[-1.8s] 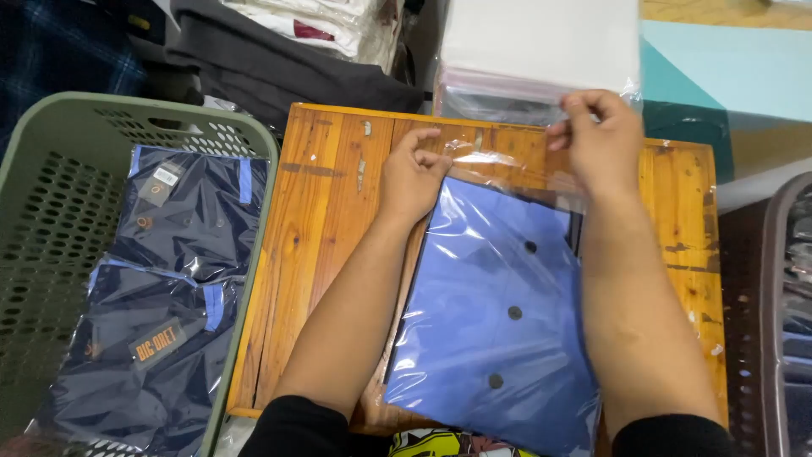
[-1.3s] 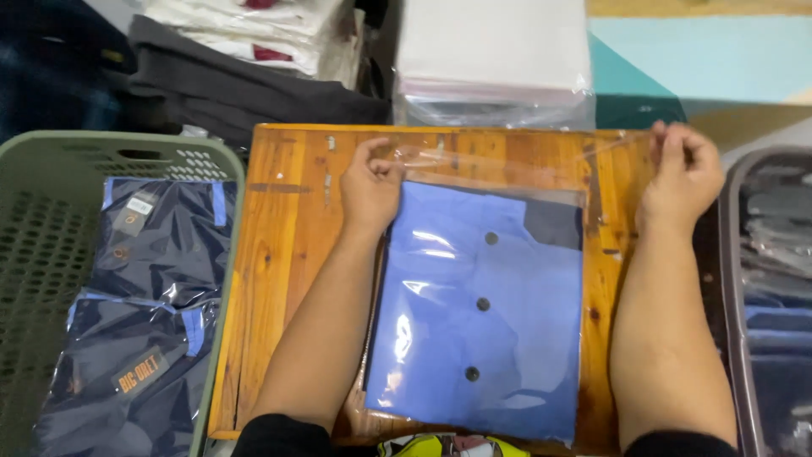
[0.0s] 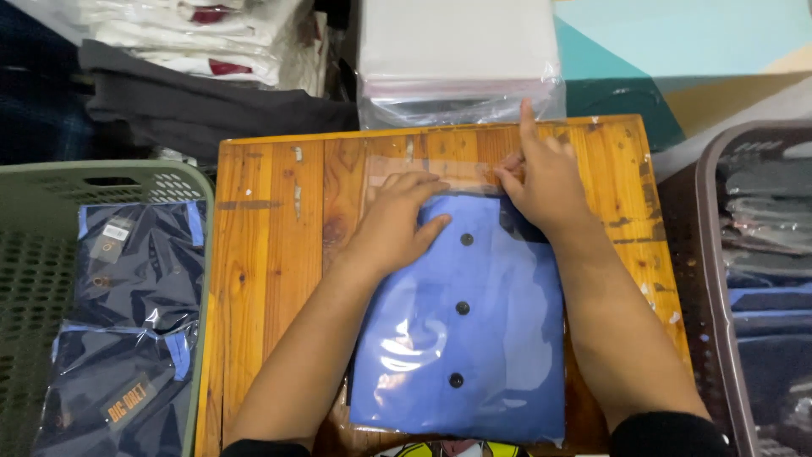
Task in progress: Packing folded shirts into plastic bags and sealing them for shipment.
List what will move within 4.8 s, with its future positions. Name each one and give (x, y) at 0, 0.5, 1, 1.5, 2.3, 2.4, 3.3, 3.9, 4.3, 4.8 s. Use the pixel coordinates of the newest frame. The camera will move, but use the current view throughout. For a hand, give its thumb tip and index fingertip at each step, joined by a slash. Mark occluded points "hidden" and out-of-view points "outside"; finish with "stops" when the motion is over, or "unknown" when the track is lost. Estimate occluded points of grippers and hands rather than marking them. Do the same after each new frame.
thin clear adhesive backing strip: (539, 121) (546, 117) (602, 114) (605, 103) (596, 105) stops
left hand: (442, 218)/(450, 188) (483, 207)/(477, 188) (483, 190)/(474, 200) (481, 188)/(473, 199) (471, 187)/(474, 187) (471, 188)/(473, 188) (377, 175)/(370, 171) (368, 173)/(367, 169) (346, 177)/(346, 172) (371, 174)/(374, 158)
right hand: (499, 173)/(528, 104) (509, 165)/(525, 109) (594, 131)/(625, 85) (609, 132)/(652, 87) (528, 157)/(530, 130) (525, 161)/(523, 133) (566, 166)/(563, 145) (484, 172)/(485, 133) (432, 185)/(438, 170) (449, 193)/(449, 182)

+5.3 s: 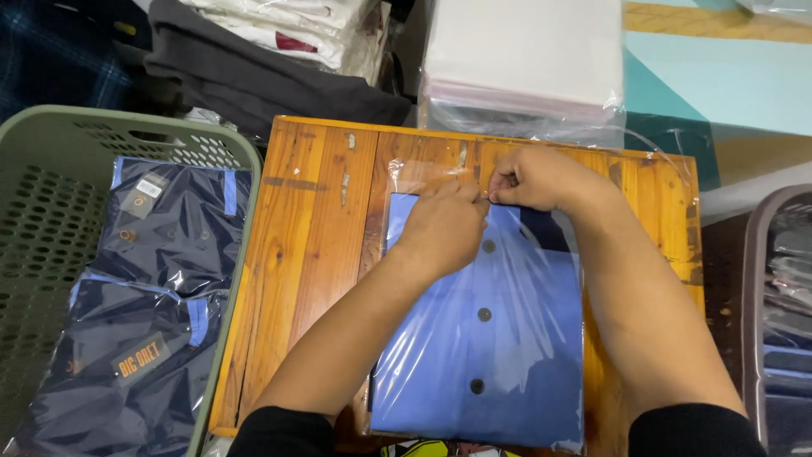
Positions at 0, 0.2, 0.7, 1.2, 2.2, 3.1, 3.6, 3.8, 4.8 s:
left hand: (479, 224)/(482, 209) (476, 221)/(479, 204) (481, 224)/(481, 207) (475, 192)/(482, 191) (476, 194)/(476, 197) (474, 198)/(477, 200) (469, 193)/(472, 199) (471, 197)/(474, 201) (470, 209)/(472, 213)
right hand: (494, 199)/(496, 194) (493, 200)/(498, 193) (494, 199)/(502, 192) (493, 200)/(506, 197) (499, 201)/(502, 193) (497, 204)/(505, 202) (501, 205)/(507, 204) (507, 218)/(512, 217) (515, 223)/(514, 225)

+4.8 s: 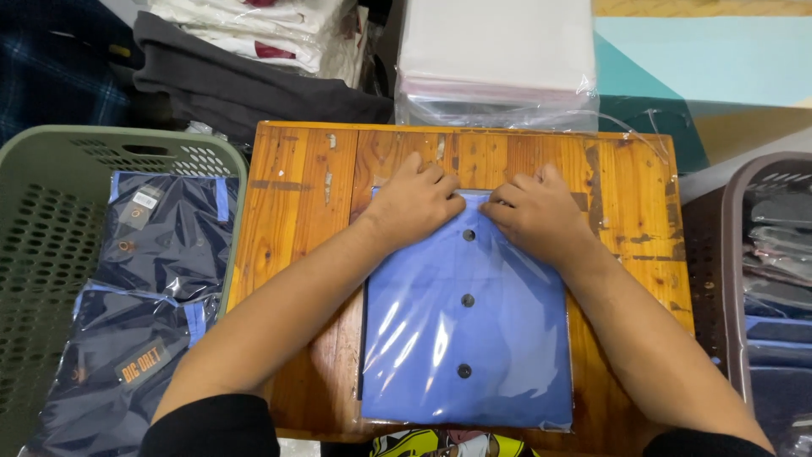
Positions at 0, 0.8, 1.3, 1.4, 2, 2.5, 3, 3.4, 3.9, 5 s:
left hand: (448, 200)/(450, 204) (387, 200)/(383, 159) (382, 190)/(382, 161) (379, 191)/(380, 164) (372, 191)/(381, 173) (360, 194)/(371, 192) (362, 207)/(367, 195) (393, 210)/(400, 182) (496, 227)/(495, 191) (527, 187)/(517, 186)
right hand: (492, 210)/(491, 213) (469, 215)/(465, 178) (409, 193)/(412, 184) (409, 191)/(410, 180) (398, 191)/(400, 186) (395, 207)/(399, 208) (391, 240)/(389, 216) (525, 199)/(508, 164) (542, 198)/(539, 174) (558, 172)/(557, 152)

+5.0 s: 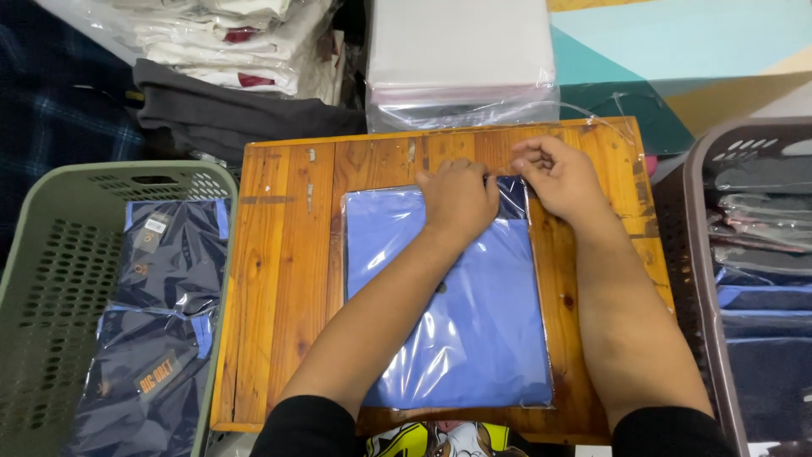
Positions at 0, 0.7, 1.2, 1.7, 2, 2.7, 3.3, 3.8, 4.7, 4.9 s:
left hand: (491, 179)/(484, 179) (486, 181)/(485, 187) (476, 189)/(486, 185) (480, 196)/(483, 182) (470, 197)/(475, 184) (464, 200)/(470, 195) (463, 198)/(468, 196) (464, 201)/(469, 193) (435, 208)/(438, 204) (394, 208)/(396, 204)
right hand: (521, 162)/(518, 143) (517, 174)/(514, 169) (522, 175)/(523, 174) (513, 179)/(506, 168) (516, 183)/(514, 182) (517, 184)/(514, 181) (520, 189)/(519, 178) (525, 184)/(522, 183) (520, 187)/(524, 194) (518, 196)/(524, 191)

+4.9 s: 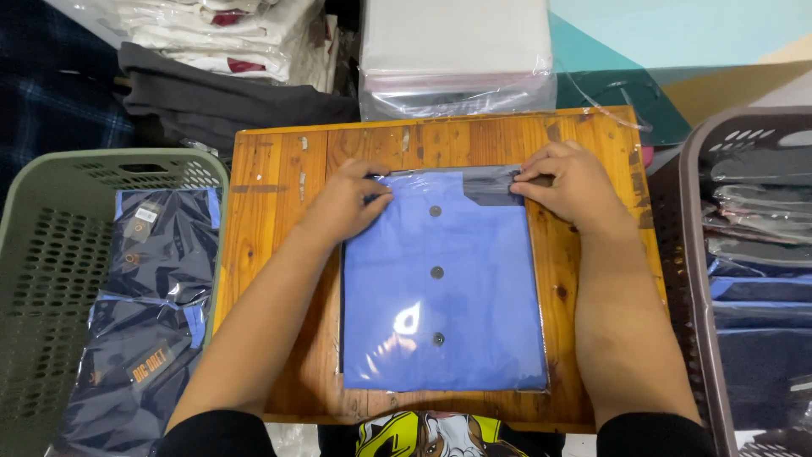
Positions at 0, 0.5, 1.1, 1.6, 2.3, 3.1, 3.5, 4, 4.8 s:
blue and navy folded shirt in clear bag: (440, 277) (439, 278) (440, 278) (437, 280) (437, 279) (428, 274) (418, 255) (431, 211) (417, 256)
left hand: (388, 197)/(390, 193) (444, 222)/(449, 187) (386, 220)/(378, 179) (413, 235)/(409, 190) (368, 203)/(365, 195) (330, 193)/(339, 172) (328, 196)/(331, 179) (314, 209)/(309, 194) (320, 223)/(298, 226)
right hand: (513, 185)/(519, 181) (447, 225)/(446, 176) (478, 232)/(495, 182) (441, 235)/(457, 187) (481, 221)/(485, 193) (423, 365)/(407, 348) (474, 343)/(452, 322) (560, 239)/(552, 222) (503, 210)/(520, 167)

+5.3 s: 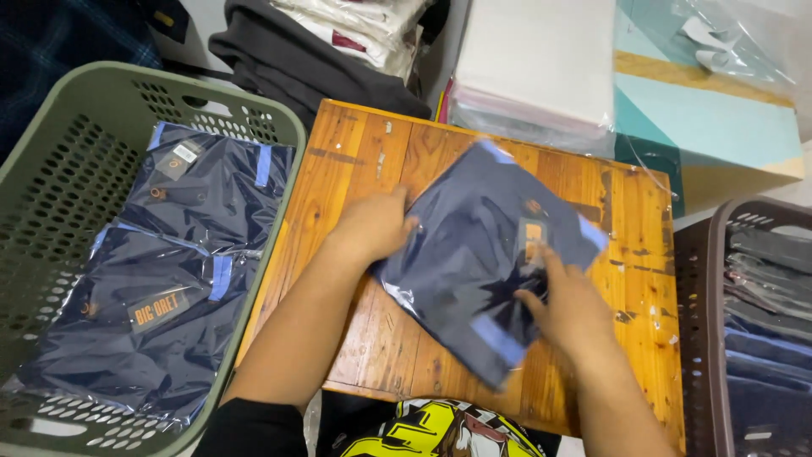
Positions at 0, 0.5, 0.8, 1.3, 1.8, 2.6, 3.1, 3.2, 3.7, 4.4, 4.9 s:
blue and navy folded shirt in clear bag: (488, 258) (490, 258) (470, 267) (255, 208) (147, 197) (179, 198) (183, 187) stops
left hand: (417, 221)/(402, 203) (420, 247)/(437, 237) (416, 276)/(415, 276) (240, 279)/(259, 243) (153, 245)/(156, 229) (190, 239)/(181, 222) (237, 253)/(218, 222) (238, 254)/(220, 222) (215, 218)/(212, 200) (464, 311)/(472, 268) (571, 362)/(584, 326)
right hand: (520, 295)/(544, 251) (564, 265)/(580, 284) (548, 255)/(543, 234) (333, 162)/(323, 134) (198, 153)/(174, 141) (262, 158)/(254, 137) (227, 210)/(236, 178) (231, 215)/(239, 179) (271, 191)/(264, 161) (504, 292)/(504, 262) (663, 350)/(672, 310)

